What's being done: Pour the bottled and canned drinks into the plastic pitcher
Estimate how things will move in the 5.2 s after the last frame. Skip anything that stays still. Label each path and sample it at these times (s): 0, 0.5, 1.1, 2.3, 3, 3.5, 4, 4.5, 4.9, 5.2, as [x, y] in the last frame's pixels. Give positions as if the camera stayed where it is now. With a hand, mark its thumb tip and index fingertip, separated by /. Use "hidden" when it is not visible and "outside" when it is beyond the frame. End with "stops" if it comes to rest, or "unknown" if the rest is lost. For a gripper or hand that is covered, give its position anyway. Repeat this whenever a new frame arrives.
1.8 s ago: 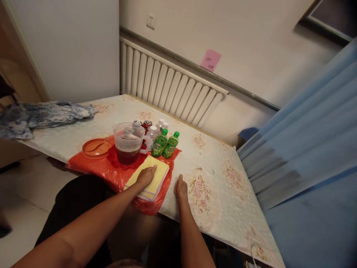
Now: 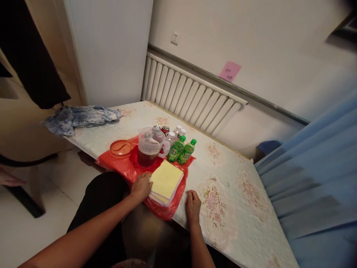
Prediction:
left hand: [150, 182]/[151, 179] [150, 180]/[154, 175] [171, 177]/[174, 168] [172, 179]/[173, 170] [171, 180]/[173, 170] [175, 168]/[177, 169] [179, 171]/[178, 167] [180, 166]/[178, 163] [179, 162]/[178, 163] [177, 167]/[178, 166]
right hand: [190, 192]/[186, 193] [190, 193]/[186, 194] [190, 192]/[186, 193] [189, 193]/[185, 193] [189, 193]/[185, 193] [189, 192]/[185, 193] [183, 194]/[181, 191] [177, 196]/[179, 196] stops

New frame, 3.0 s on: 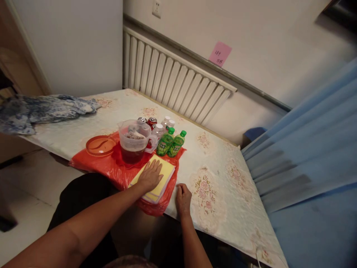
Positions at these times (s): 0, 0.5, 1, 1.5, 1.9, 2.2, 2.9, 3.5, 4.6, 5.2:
left hand: [161, 175]/[162, 165] [164, 163]/[167, 163] [169, 165]/[168, 161] [169, 160]/[168, 157] [168, 156]/[168, 157] [167, 161]/[168, 160] [163, 173]/[165, 166] [139, 196]/[135, 199] [144, 203]/[144, 202] [145, 208]/[146, 204]
right hand: [180, 187]/[176, 187] [180, 186]/[175, 187] [174, 189]/[171, 185] [168, 191]/[170, 190] [168, 191]/[170, 191] [168, 191]/[170, 190] [169, 190]/[171, 190] [172, 190]/[171, 191] [174, 194]/[172, 195] [176, 196]/[173, 197]

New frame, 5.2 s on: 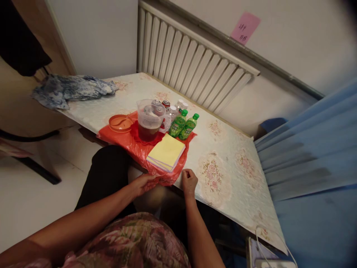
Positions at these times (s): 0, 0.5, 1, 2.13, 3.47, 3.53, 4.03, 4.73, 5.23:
left hand: [157, 177]/[158, 176] [157, 177]/[155, 175] [156, 178]/[154, 174] [157, 178]/[155, 175] [158, 178]/[157, 175] [158, 178]/[157, 175] [157, 178]/[156, 174] [162, 175]/[161, 176] [163, 169]/[161, 174]
right hand: [185, 171]/[182, 173] [174, 178]/[172, 182] [170, 180]/[170, 181] [165, 181]/[165, 183] [169, 181]/[169, 183] [169, 182]/[169, 183] [166, 181]/[167, 179] [167, 178]/[167, 176] [167, 178]/[166, 175]

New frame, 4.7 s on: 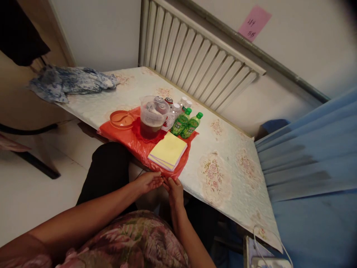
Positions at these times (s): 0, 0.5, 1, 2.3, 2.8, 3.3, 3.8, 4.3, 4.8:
right hand: [169, 177]/[168, 175] [169, 176]/[168, 174] [169, 174]/[168, 174] [174, 175]/[178, 179] [173, 176]/[176, 175] [178, 179]/[180, 176] [169, 178]/[167, 171] stops

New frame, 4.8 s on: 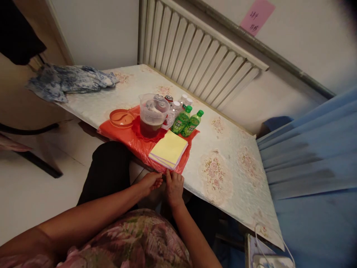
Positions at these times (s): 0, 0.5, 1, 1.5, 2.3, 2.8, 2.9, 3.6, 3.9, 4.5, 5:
left hand: [164, 174]/[163, 177] [165, 174]/[169, 174] [162, 170]/[166, 167] [164, 163]/[164, 165] [163, 163]/[164, 164] [165, 166]/[164, 163] [165, 164]/[164, 163] [165, 163]/[164, 164] [165, 166]/[164, 167] [162, 174]/[167, 170] [161, 171]/[165, 168]
right hand: [168, 178]/[167, 169] [170, 179]/[168, 170] [173, 177]/[173, 170] [180, 168]/[176, 170] [170, 170]/[173, 168] [171, 167]/[174, 168] [172, 166]/[174, 168] [176, 165]/[175, 168] [175, 166]/[175, 168] [176, 179]/[177, 167] [174, 181]/[174, 171]

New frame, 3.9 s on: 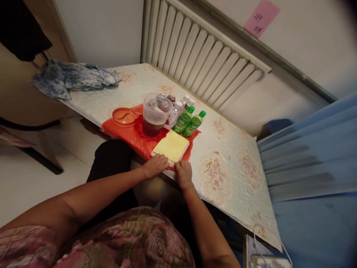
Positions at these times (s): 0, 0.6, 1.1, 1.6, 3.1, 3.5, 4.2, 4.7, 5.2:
left hand: [166, 165]/[166, 166] [163, 173]/[168, 169] [162, 170]/[166, 168] [163, 167]/[162, 167] [166, 163]/[165, 163] [167, 163]/[165, 162] [163, 161]/[162, 161] [161, 159]/[161, 162] [160, 164]/[160, 166]
right hand: [176, 165]/[176, 167] [177, 179]/[179, 166] [175, 180]/[175, 171] [174, 172]/[173, 170] [175, 163]/[176, 164] [169, 165]/[174, 156] [172, 161]/[173, 162] [174, 161]/[173, 162] [173, 165]/[172, 165]

